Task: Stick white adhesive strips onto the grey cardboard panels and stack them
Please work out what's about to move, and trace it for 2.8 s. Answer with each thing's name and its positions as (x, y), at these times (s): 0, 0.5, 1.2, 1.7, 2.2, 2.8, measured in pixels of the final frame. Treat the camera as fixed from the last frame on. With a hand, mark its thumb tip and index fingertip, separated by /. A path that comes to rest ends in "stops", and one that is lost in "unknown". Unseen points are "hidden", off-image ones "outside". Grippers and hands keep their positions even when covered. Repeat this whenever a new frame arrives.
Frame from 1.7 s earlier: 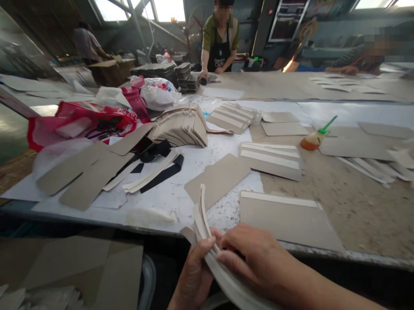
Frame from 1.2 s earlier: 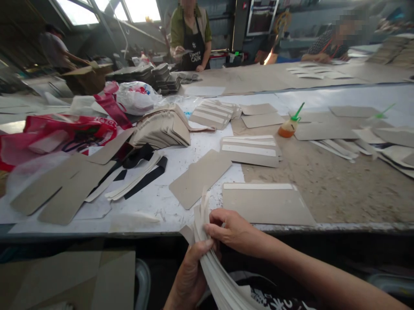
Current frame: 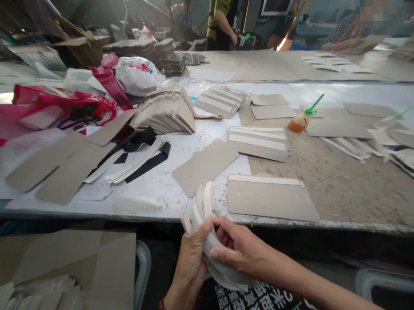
bundle of white strips: (210, 244) (206, 244) (214, 237) (225, 230) (227, 214) (228, 214)
wide white strip with holes: hidden hidden (222, 221) (264, 202) (260, 191) (260, 191)
left hand: (212, 219)/(211, 213) (207, 227)/(214, 226) (218, 225)/(216, 212) (240, 233)/(245, 221) (238, 213)/(243, 219) (238, 212)/(244, 218)
right hand: (213, 248)/(210, 234) (211, 249)/(213, 247) (231, 233)/(233, 240) (264, 201)/(268, 208) (256, 189)/(261, 195) (255, 189)/(258, 193)

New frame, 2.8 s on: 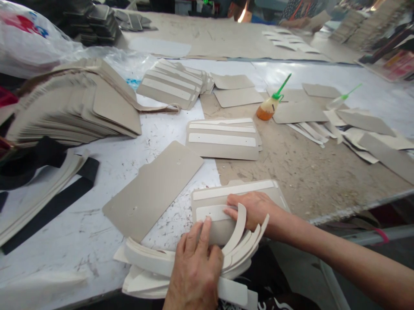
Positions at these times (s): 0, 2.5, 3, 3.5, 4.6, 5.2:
bundle of white strips: (194, 263) hidden hidden (217, 259) (194, 262) (180, 248)
grey cardboard panel with white stripe: (236, 209) (236, 209) (236, 209) (236, 209) (236, 209) (248, 222)
wide white strip with holes: (234, 211) (242, 208) (241, 209) (226, 211) (238, 211) (251, 223)
right hand: (227, 208)/(232, 210) (283, 198)/(280, 198) (279, 199)/(279, 198) (249, 197)/(251, 168) (283, 198)/(284, 196) (313, 209)/(298, 204)

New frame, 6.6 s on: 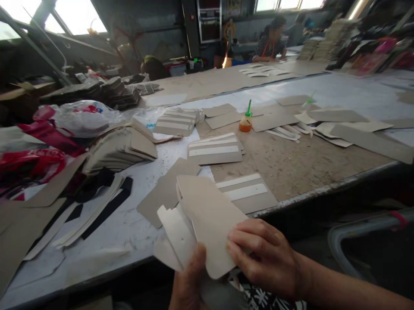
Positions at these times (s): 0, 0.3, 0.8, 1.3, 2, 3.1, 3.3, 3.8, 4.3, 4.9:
bundle of white strips: hidden (189, 252) (188, 248) (187, 248) (186, 244) (181, 241) (185, 238) (159, 222) (164, 221) (170, 220)
grey cardboard panel with white stripe: (212, 222) (215, 226) (219, 229) (216, 231) (216, 232) (217, 230) (215, 223) (220, 181) (216, 198) (225, 200)
wide white strip with holes: hidden hidden hidden hidden hidden hidden hidden (220, 182) (218, 194) (227, 197)
right hand: (234, 258)/(226, 261) (240, 275)/(231, 260) (239, 242)/(232, 240) (234, 242)/(231, 249) (236, 237)/(232, 243) (252, 237)/(258, 244) (241, 241)/(230, 221) (261, 173)/(246, 170) (260, 182)/(248, 179) (255, 185)/(247, 182)

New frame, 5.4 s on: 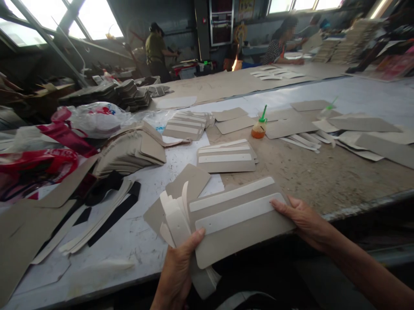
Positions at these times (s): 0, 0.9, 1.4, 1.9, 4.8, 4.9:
bundle of white strips: (181, 232) (175, 224) (171, 234) (164, 254) (199, 279) (202, 264)
grey cardboard panel with white stripe: (239, 219) (230, 167) (226, 160) stops
grey cardboard panel: (176, 194) (176, 194) (176, 194) (168, 200) (243, 216) (243, 216)
wide white strip with holes: (241, 214) (231, 166) (226, 159) stops
narrow white strip: hidden hidden hidden hidden (246, 215) (235, 209)
left hand: (201, 225)/(186, 209) (196, 215)/(199, 216) (190, 225)/(191, 229) (181, 242)/(186, 243) (213, 282)/(222, 256) (212, 263)/(222, 246)
right hand: (271, 201)/(263, 199) (254, 155)/(249, 154) (216, 180)/(220, 185) (191, 187)/(194, 187) (246, 214)/(251, 223) (230, 207)/(238, 214)

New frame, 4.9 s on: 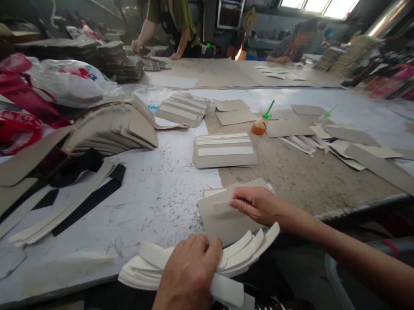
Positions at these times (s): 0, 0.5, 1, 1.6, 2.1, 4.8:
bundle of white strips: (197, 263) (191, 240) (192, 238) (193, 237) (196, 233) hidden
narrow white strip: (236, 205) (232, 188) stops
left hand: (208, 261)/(219, 243) (205, 232)/(212, 225) (201, 230)/(211, 222) (203, 228)/(209, 218) (203, 226)/(210, 215) unknown
right hand: (232, 202)/(238, 210) (213, 198)/(219, 202) (213, 197)/(219, 201) (215, 195)/(223, 197) (224, 193)/(228, 197) (261, 180)/(263, 184)

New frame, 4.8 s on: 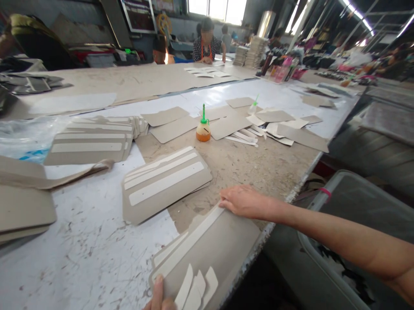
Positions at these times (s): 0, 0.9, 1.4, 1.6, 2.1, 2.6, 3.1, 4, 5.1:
right hand: (221, 204)/(225, 204) (239, 205)/(226, 198) (242, 214)/(226, 207) (240, 214)/(226, 207) (237, 214)/(225, 205) (240, 212)/(226, 206) (178, 228)/(165, 210) outside outside

